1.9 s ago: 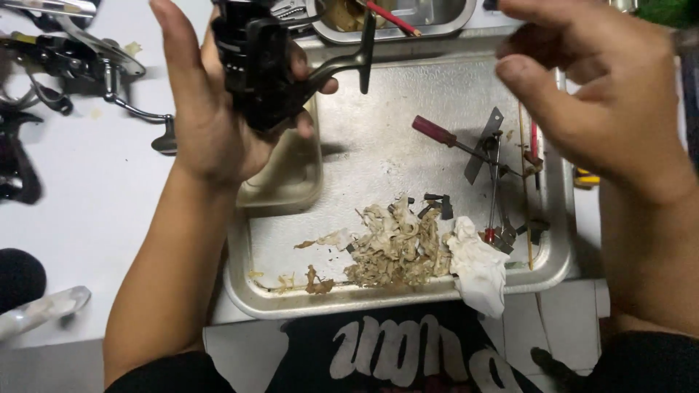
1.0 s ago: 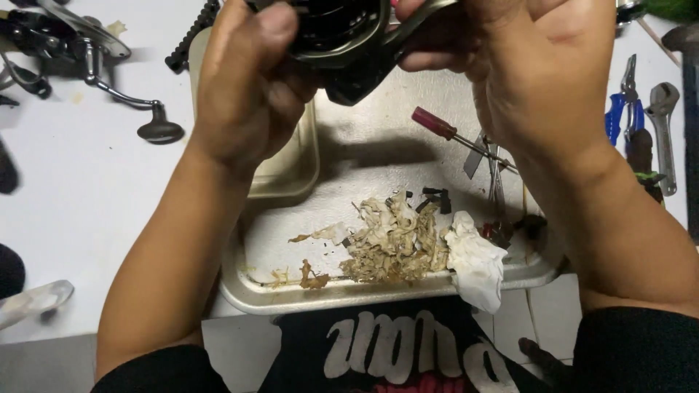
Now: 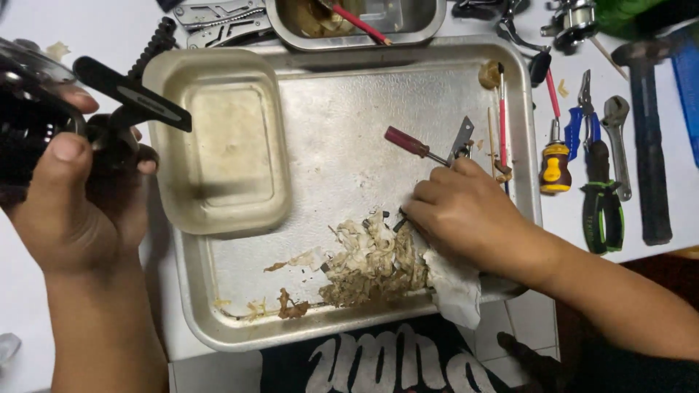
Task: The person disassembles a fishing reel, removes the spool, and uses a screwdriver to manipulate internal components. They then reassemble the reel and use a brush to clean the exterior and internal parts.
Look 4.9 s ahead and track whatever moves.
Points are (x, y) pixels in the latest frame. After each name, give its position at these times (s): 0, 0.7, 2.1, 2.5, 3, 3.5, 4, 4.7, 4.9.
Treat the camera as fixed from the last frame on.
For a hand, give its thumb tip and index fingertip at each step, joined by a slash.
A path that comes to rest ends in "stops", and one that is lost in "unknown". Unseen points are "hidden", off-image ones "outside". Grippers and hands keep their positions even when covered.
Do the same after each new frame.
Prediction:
black spinning fishing reel: (55, 136) (48, 152) (18, 152) (46, 155) (58, 157) (44, 160) (39, 160) (81, 157) (69, 163)
slim dark screwdriver bit: hidden hidden hidden hidden (386, 199) (349, 71) (338, 67) stops
left hand: (78, 142)/(68, 102) (48, 162)/(65, 123) (62, 150)/outside (65, 157)/(20, 110) (92, 157)/(21, 107) (97, 159)/(27, 108) (95, 169)/(22, 113) (113, 167)/(105, 132) (113, 168)/(42, 114)
right hand: (419, 217)/(416, 211) (424, 222)/(417, 207) (339, 70)/(329, 70) (393, 196)/(391, 185) (394, 200)/(391, 190) (366, 71)/(364, 68) (353, 68)/(350, 63) (413, 211)/(409, 225) (402, 219)/(408, 216)

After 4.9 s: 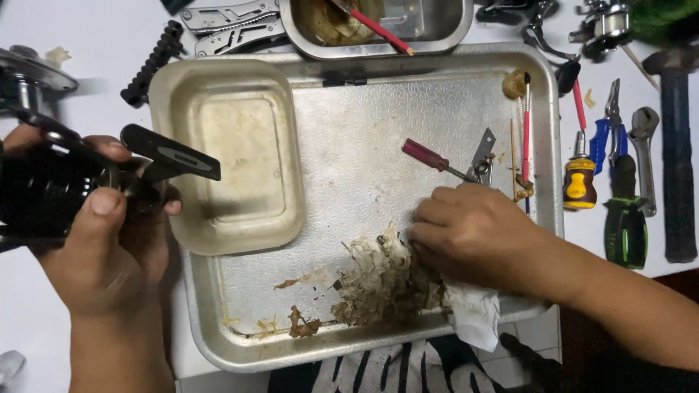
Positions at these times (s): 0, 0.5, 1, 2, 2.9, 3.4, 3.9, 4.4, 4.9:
black spinning fishing reel: (66, 191) (47, 195) (48, 204) (252, 100) (218, 92) (169, 85) (161, 81) (176, 88) (175, 87)
metal socket bit holder: hidden hidden hidden (386, 240) (420, 206) (405, 84) (399, 78) stops
dark pointed screwdriver bit: hidden hidden hidden (402, 245) (402, 245) (402, 245) (402, 245) (429, 230) (459, 215)
left hand: (112, 195)/(36, 139) (112, 201)/(35, 138) (102, 215)/(35, 151) (272, 71)/(246, 59) (225, 53)/(184, 37) (165, 44)/(113, 33) (162, 40)/(126, 30) (157, 54)/(161, 34) (156, 50)/(161, 24)
right hand: (413, 240)/(419, 238) (394, 82)/(384, 70) (383, 170)/(382, 161) (424, 271)/(408, 273) (420, 217)/(399, 210) (416, 85)/(406, 73) (433, 86)/(422, 77) (417, 258)/(397, 243) (480, 219)/(473, 221)

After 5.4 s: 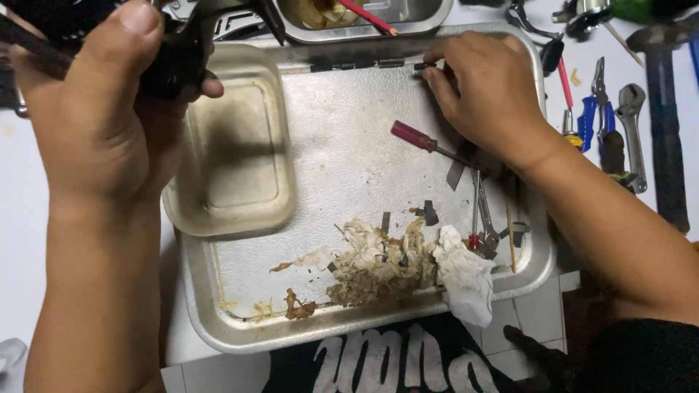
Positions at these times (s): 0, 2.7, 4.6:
black spinning fishing reel: (153, 38) (185, 77) hidden
pile of soiled tissue scraps: (379, 265) (379, 265) (402, 235)
metal socket bit holder: (391, 63) (407, 73) (416, 67)
dark pointed screwdriver bit: (423, 67) (386, 69) (386, 69)
left hand: (151, 16)/(119, 1) (187, 30)/(167, 62) (216, 109)/(218, 113)
right hand: (432, 72)/(434, 63) (421, 73)/(431, 67) (339, 295)/(353, 301)

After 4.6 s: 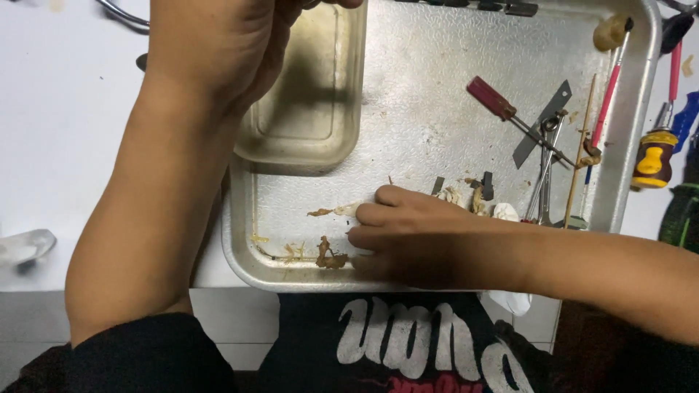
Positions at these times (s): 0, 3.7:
pile of soiled tissue scraps: (453, 202) (421, 261)
right hand: (365, 254)/(379, 263) (384, 240)/(370, 234)

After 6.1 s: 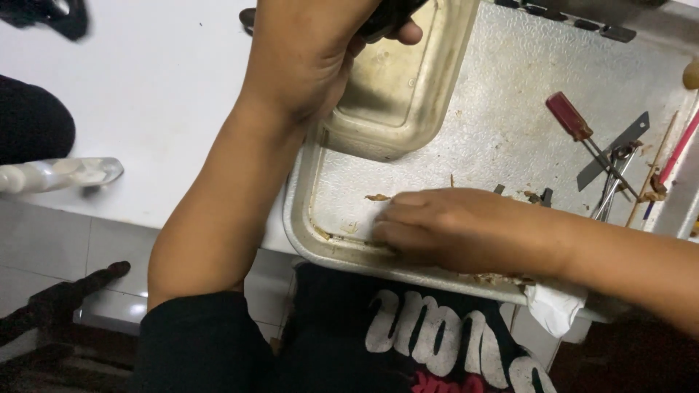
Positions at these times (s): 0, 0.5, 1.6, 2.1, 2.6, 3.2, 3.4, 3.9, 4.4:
black spinning fishing reel: (388, 16) (381, 3) (376, 12) outside outside outside outside (359, 6) (365, 5)
pile of soiled tissue scraps: (491, 275) (503, 221) stops
left hand: outside outside outside outside (256, 14)/outside outside outside outside outside
right hand: (398, 253)/(377, 251) (348, 223)/(326, 211) (419, 219)/(422, 218) (396, 224)/(415, 224) (396, 221)/(412, 214) (359, 225)/(356, 222) (331, 208)/(336, 207) (316, 241)/(308, 236) (347, 253)/(355, 242)

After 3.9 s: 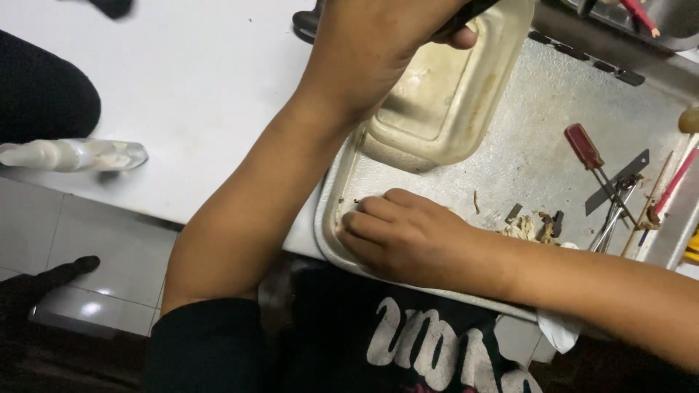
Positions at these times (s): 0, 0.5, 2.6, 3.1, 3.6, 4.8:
black spinning fishing reel: (464, 15) (461, 15) hidden hidden hidden (638, 68)
crumpled white tissue: (559, 329) (559, 329) (510, 296) (487, 278) stops
right hand: (351, 239)/(342, 233) (385, 253)/(391, 243) (535, 304)/(574, 284) (631, 302)/(627, 285) (575, 295)/(584, 306) outside

